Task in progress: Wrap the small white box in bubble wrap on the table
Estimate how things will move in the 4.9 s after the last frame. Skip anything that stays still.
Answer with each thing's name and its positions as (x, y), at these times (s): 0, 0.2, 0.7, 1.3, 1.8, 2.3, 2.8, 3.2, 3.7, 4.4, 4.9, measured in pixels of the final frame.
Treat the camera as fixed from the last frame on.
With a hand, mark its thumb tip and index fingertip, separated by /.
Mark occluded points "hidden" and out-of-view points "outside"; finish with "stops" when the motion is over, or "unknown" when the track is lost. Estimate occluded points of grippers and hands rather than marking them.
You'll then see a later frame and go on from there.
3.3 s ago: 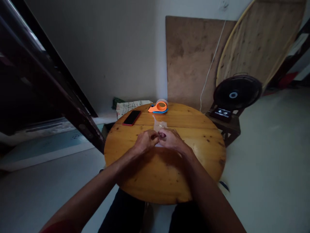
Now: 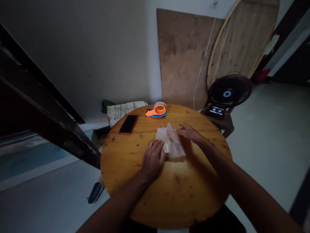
translucent bubble wrap sheet: (171, 142) (170, 142) (164, 142) (161, 144) (160, 140) (163, 142) (163, 138) (163, 138) (164, 145) (164, 153) (165, 154)
left hand: (162, 150)/(166, 144) (163, 150)/(166, 144) (164, 150)/(167, 146) (159, 150)/(161, 141) (162, 148)/(161, 141) (160, 151)/(162, 145) (160, 151)/(164, 145) (161, 151)/(167, 146) (161, 151)/(161, 147) (162, 153)/(163, 151) (162, 157)/(164, 152)

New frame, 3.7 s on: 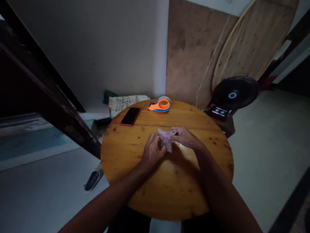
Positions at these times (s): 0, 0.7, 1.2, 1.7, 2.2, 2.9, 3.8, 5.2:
translucent bubble wrap sheet: (167, 138) (167, 147) (167, 148) (165, 141) (164, 141) stops
left hand: (163, 144)/(164, 140) (164, 147)/(165, 144) (164, 150)/(167, 146) (165, 142)/(164, 137) (163, 139)/(161, 140) (161, 137)/(162, 138) (164, 140)/(162, 137) (162, 137)/(159, 136)
right hand: (169, 138)/(168, 138) (168, 153)/(166, 146) (169, 149)/(168, 146) (169, 142)/(166, 143) (171, 142)/(171, 134) unknown

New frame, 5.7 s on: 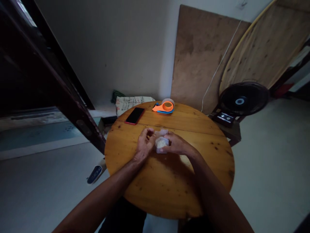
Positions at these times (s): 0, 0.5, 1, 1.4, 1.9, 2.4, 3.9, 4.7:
left hand: (157, 136)/(155, 132) (159, 144)/(162, 141) stops
right hand: (162, 151)/(160, 143) (162, 153)/(160, 143) (161, 152)/(160, 139) (167, 141)/(167, 143) (170, 131)/(169, 134) (169, 133)/(167, 129) (167, 132)/(168, 136) (165, 131)/(166, 136)

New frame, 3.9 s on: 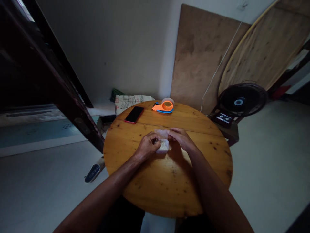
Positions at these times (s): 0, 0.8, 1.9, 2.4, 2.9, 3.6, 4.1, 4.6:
small white box: (163, 146) (163, 146) (162, 147) (162, 147) (162, 144) (162, 141) stops
left hand: (158, 143)/(162, 141) (159, 142)/(162, 141) (158, 141)/(159, 140) (160, 141)/(159, 140) (162, 141)/(161, 136) (163, 137)/(161, 134) stops
right hand: (167, 132)/(168, 135) (165, 131)/(165, 135) (166, 139)/(166, 140) (167, 154)/(163, 143) (163, 147)/(164, 138) (163, 140)/(161, 135) (164, 140)/(163, 141) (163, 139)/(159, 137)

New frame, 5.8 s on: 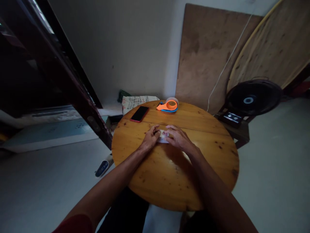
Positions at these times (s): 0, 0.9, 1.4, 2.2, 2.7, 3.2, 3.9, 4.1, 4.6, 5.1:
translucent bubble wrap sheet: (163, 137) (164, 137) (163, 137) (163, 137) (163, 137) (164, 137) (167, 140) stops
small white box: (163, 137) (164, 137) (163, 137) (163, 137) (163, 137) (164, 136) (166, 140) stops
left hand: (161, 132)/(160, 126) (161, 133)/(160, 127) (154, 127)/(154, 125) (147, 125)/(150, 125) (148, 125)/(150, 125) (163, 134)/(157, 124) (168, 139)/(161, 125) (169, 140)/(163, 126) (169, 140)/(164, 127) (169, 140)/(170, 134)
right hand: (166, 138)/(164, 134) (166, 139)/(164, 133) (176, 125)/(175, 122) (181, 127)/(180, 128) (170, 136)/(169, 124) (168, 140)/(169, 124) (171, 129)/(170, 126) (169, 131)/(170, 126) (169, 131)/(168, 129) (168, 132)/(167, 129)

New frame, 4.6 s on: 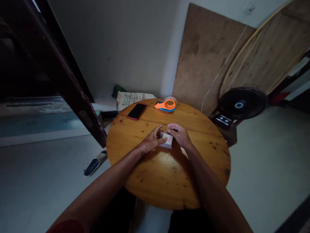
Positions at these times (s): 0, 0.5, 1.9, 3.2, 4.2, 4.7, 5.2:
left hand: (168, 139)/(162, 126) (169, 139)/(168, 133) stops

